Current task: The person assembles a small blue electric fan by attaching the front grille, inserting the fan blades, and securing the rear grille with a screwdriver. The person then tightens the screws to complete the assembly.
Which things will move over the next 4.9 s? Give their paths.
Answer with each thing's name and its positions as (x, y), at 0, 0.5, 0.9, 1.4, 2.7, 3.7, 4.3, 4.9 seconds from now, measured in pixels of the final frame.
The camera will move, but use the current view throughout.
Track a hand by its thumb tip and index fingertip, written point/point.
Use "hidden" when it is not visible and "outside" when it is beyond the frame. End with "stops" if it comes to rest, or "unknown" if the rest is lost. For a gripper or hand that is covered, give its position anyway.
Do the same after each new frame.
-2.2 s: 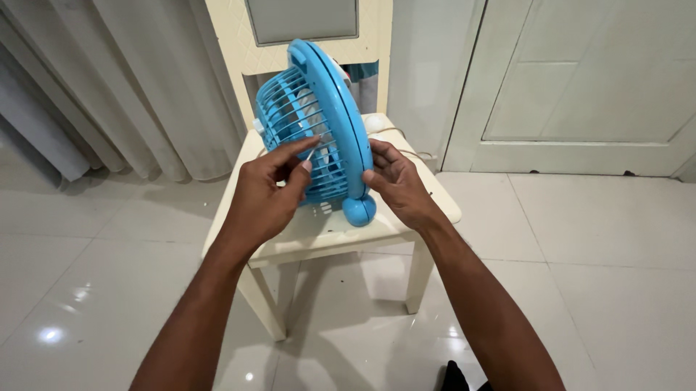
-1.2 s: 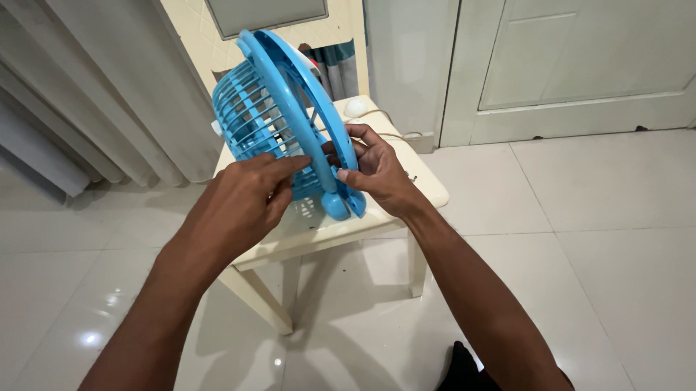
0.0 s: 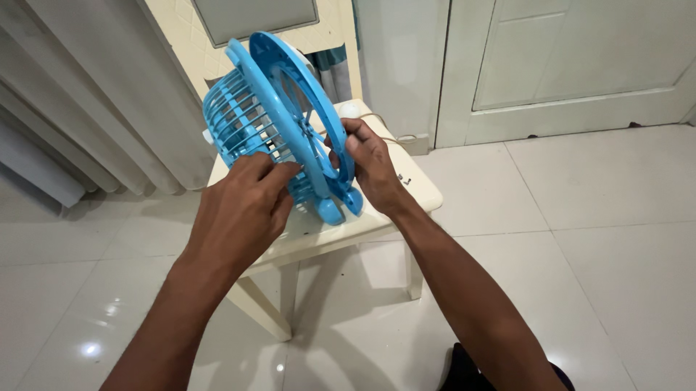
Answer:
small blue electric fan: (285, 124) (276, 121) (275, 118) stops
left hand: (286, 193)/(295, 172) (288, 191)/(296, 166) (289, 191)/(298, 166) (290, 191)/(299, 166) (292, 191)/(299, 168) (281, 188)/(292, 170) (288, 191)/(282, 175) (270, 185)/(284, 167)
right hand: (349, 139)/(331, 126) (348, 121)/(324, 131) (345, 122)/(322, 129) (346, 122)/(325, 134) (342, 121)/(325, 136) (304, 167)/(318, 123) (307, 166)/(319, 122) (309, 170)/(320, 121)

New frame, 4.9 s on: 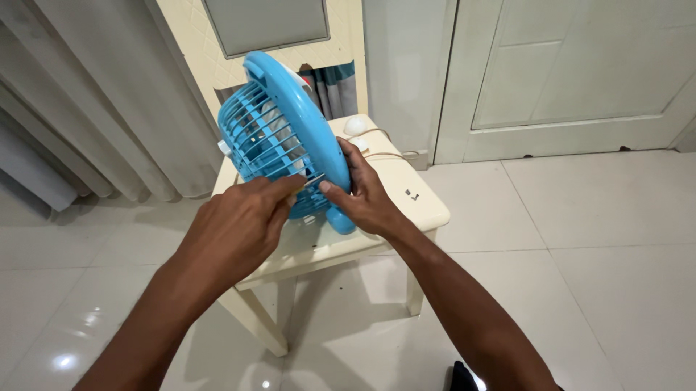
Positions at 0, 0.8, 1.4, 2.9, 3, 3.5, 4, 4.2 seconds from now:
yellow and red screwdriver: (300, 189) (289, 195) stops
left hand: (286, 202)/(299, 184) (274, 191)/(274, 194) (291, 204)/(278, 194) (267, 188)/(269, 190) (273, 193)/(271, 191) (276, 190)/(273, 188) (283, 208)/(276, 199) (277, 193)/(277, 189)
right hand: (322, 187)/(332, 139) (325, 184)/(336, 139) (327, 183)/(336, 138) (334, 176)/(333, 138) (346, 164)/(334, 139) stops

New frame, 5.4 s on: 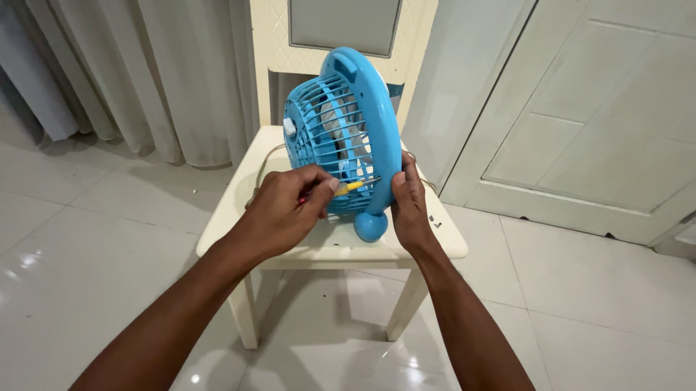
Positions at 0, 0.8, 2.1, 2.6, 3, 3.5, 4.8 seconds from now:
left hand: (336, 185)/(335, 194) (343, 200)/(339, 188) (333, 192)/(330, 199) (325, 182)/(326, 206) (335, 194)/(330, 194) (326, 180)/(327, 192) (331, 185)/(333, 193)
right hand: (400, 172)/(387, 149) (401, 172)/(386, 150) (396, 173)/(384, 149) (394, 173)/(383, 150) (394, 174)/(382, 150) (368, 194)/(381, 152) (367, 192)/(392, 141)

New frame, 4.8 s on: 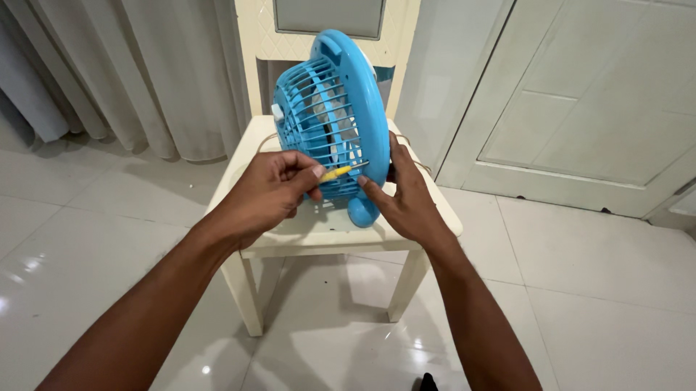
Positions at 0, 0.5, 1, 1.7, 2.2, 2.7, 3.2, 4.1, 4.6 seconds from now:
left hand: (320, 172)/(323, 180) (327, 179)/(326, 167) (330, 175)/(325, 169) (334, 175)/(332, 175) (335, 176)/(332, 170) (334, 177)/(330, 168) (335, 172)/(333, 168) (335, 182)/(334, 166) (333, 178)/(329, 170)
right hand: (358, 177)/(380, 125) (360, 179)/(380, 124) (359, 180)/(382, 121) (361, 180)/(384, 124) (361, 179)/(381, 123) (361, 178)/(382, 122) (361, 180)/(382, 124) (351, 202)/(377, 144) (348, 215)/(382, 160)

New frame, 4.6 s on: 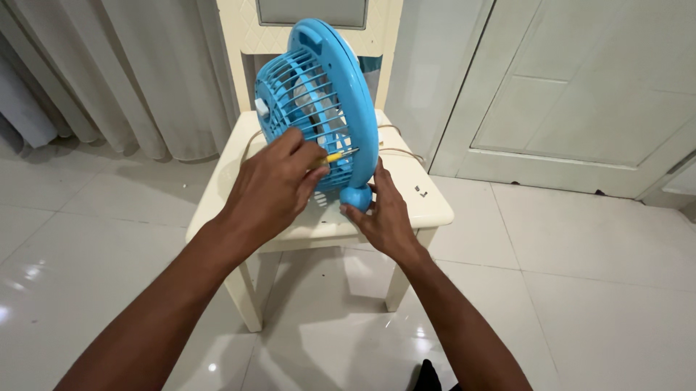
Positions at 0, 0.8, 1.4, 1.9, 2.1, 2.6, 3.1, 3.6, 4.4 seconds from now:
yellow and red screwdriver: (333, 157) (341, 155) (313, 167) (254, 167) (261, 173) (262, 167) (257, 167) stops
left hand: (322, 172)/(317, 164) (325, 171)/(325, 160) (308, 182)/(301, 166) (266, 174)/(258, 161) (268, 180)/(260, 164) (271, 177)/(261, 160) (267, 178)/(259, 165) stops
right hand: (341, 210)/(373, 152) (345, 204)/(366, 161) (347, 208)/(360, 173) (347, 207)/(363, 169) (345, 210)/(366, 164) (433, 165)/(432, 152) (440, 190)/(435, 184) (427, 194)/(428, 191) (425, 182)/(427, 183)

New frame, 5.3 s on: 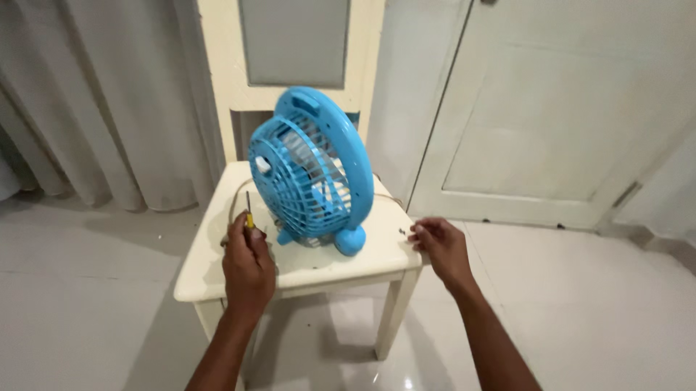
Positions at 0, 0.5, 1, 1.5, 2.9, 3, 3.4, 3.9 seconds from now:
yellow and red screwdriver: (249, 220) (285, 237) (341, 266) (337, 268) hidden hidden hidden hidden
small metal screw: hidden (405, 222) (376, 233) (363, 245) hidden hidden hidden hidden
left hand: (256, 234)/(248, 215) (290, 260)/(284, 209) (335, 281)/(350, 242) (327, 288)/(345, 244) (330, 294)/(340, 240) (329, 290)/(339, 240) (330, 290)/(338, 240) (313, 282)/(317, 236)
right hand: (419, 228)/(416, 225) (412, 223)/(408, 221) (382, 229)/(375, 231) (374, 240)/(366, 239) (359, 243)/(346, 247) (358, 243)/(345, 248) (357, 241)/(342, 247) (372, 183)/(373, 176)

